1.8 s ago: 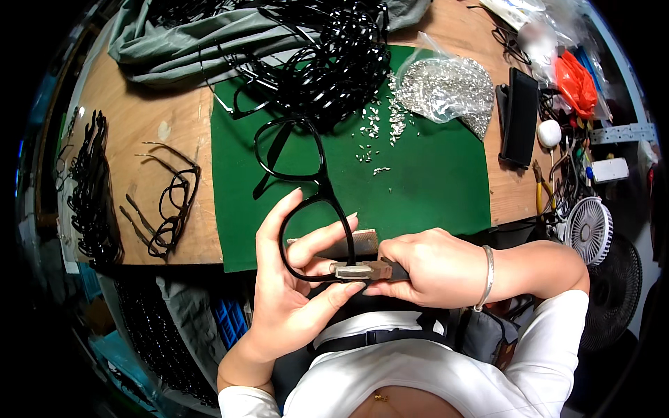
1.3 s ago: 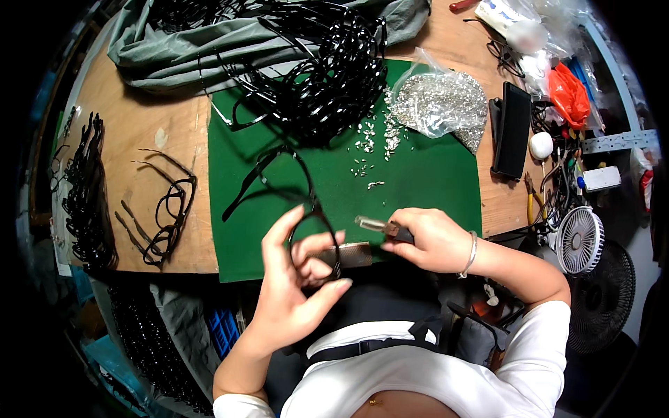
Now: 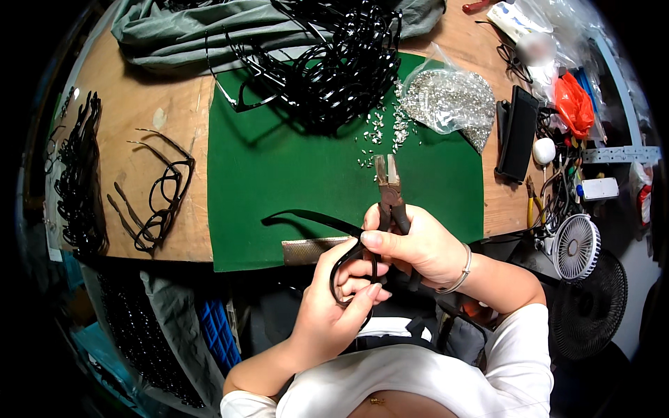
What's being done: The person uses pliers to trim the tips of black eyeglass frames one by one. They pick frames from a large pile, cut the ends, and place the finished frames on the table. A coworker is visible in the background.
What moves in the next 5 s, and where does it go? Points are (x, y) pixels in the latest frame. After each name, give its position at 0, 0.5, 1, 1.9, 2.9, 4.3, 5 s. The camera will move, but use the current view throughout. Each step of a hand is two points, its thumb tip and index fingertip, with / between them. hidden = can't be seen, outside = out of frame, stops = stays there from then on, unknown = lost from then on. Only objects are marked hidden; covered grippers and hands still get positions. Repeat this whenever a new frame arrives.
metal pliers with dark handles: (391, 199) (399, 269) (390, 273) (395, 226) (399, 181) (389, 212) (386, 284)
black eyeglass frame: (358, 266) (338, 292) (344, 297) (176, 166) hidden (176, 187) (176, 187)
black eyeglass frame: (256, 91) (256, 91) (256, 91) (256, 91) (264, 64) (325, 181) (304, 193)
left hand: (372, 288)/(356, 239) (352, 324)/(351, 270) (359, 326)/(361, 282) (180, 175)/(173, 160) (200, 74)/(221, 78) (371, 274)/(301, 189) (358, 297)/(269, 198)
right hand: (367, 236)/(369, 239) (399, 298)/(392, 284) (387, 292)/(403, 270) (385, 249)/(388, 231) (406, 198)/(407, 185) (365, 264)/(376, 262) (383, 313)/(388, 297)

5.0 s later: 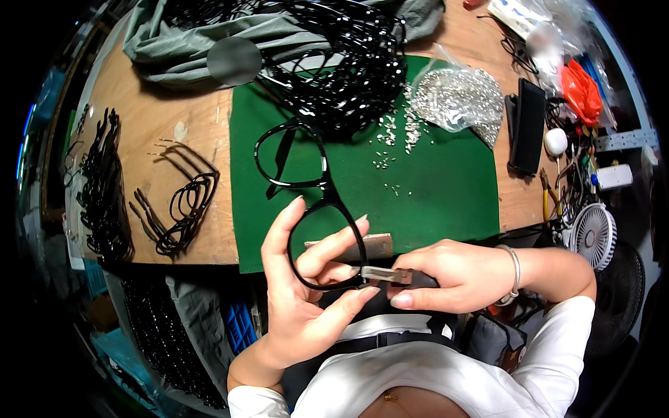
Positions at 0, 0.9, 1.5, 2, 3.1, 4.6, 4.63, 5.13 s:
metal pliers with dark handles: (402, 277) (409, 224) (398, 192) (412, 198) (404, 266) (391, 218) (395, 222) (407, 185)
black eyeglass frame: (322, 194) (323, 246) (363, 267) (379, 261) (361, 292) (206, 187) stops
black eyeglass frame: hidden hidden hidden hidden hidden (281, 74) (282, 76) (280, 194)
left hand: (375, 289)/(290, 200) (359, 306)/(305, 250) (370, 281)/(369, 271) (394, 283)/(375, 237) (377, 315)/(376, 273) (314, 58)/(298, 55) (309, 51)/(297, 52) (327, 283)/(258, 206)
right hand: (399, 305)/(405, 290) (415, 237)/(413, 199) (408, 207)/(407, 194) (385, 227)/(388, 231) (407, 294)/(422, 264) (404, 224)/(396, 189) (409, 228)/(401, 193) (416, 196)/(412, 185)

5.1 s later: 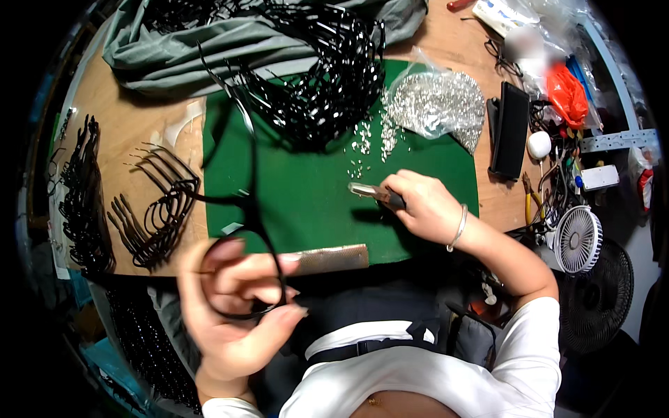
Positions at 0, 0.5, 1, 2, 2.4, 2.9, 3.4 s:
metal pliers with dark handles: (384, 194) (374, 194) (398, 239) (383, 273) (368, 288) (386, 246) (377, 213)
black eyeglass frame: (247, 214) (299, 211) (297, 205) (288, 208) (303, 209) (294, 225) (333, 276)
left hand: (297, 303)/(225, 226) (350, 291)/(270, 218) (363, 271)/(285, 224) (352, 317)/(264, 216) (350, 302)/(278, 217) (341, 296)/(282, 227) (344, 322)/(321, 274)
right hand: (392, 205)/(388, 194) (385, 206)/(389, 195) (365, 259)/(369, 244) (381, 307)/(375, 292) (370, 309)/(391, 291) (391, 257)/(392, 242) (391, 222)/(393, 211)

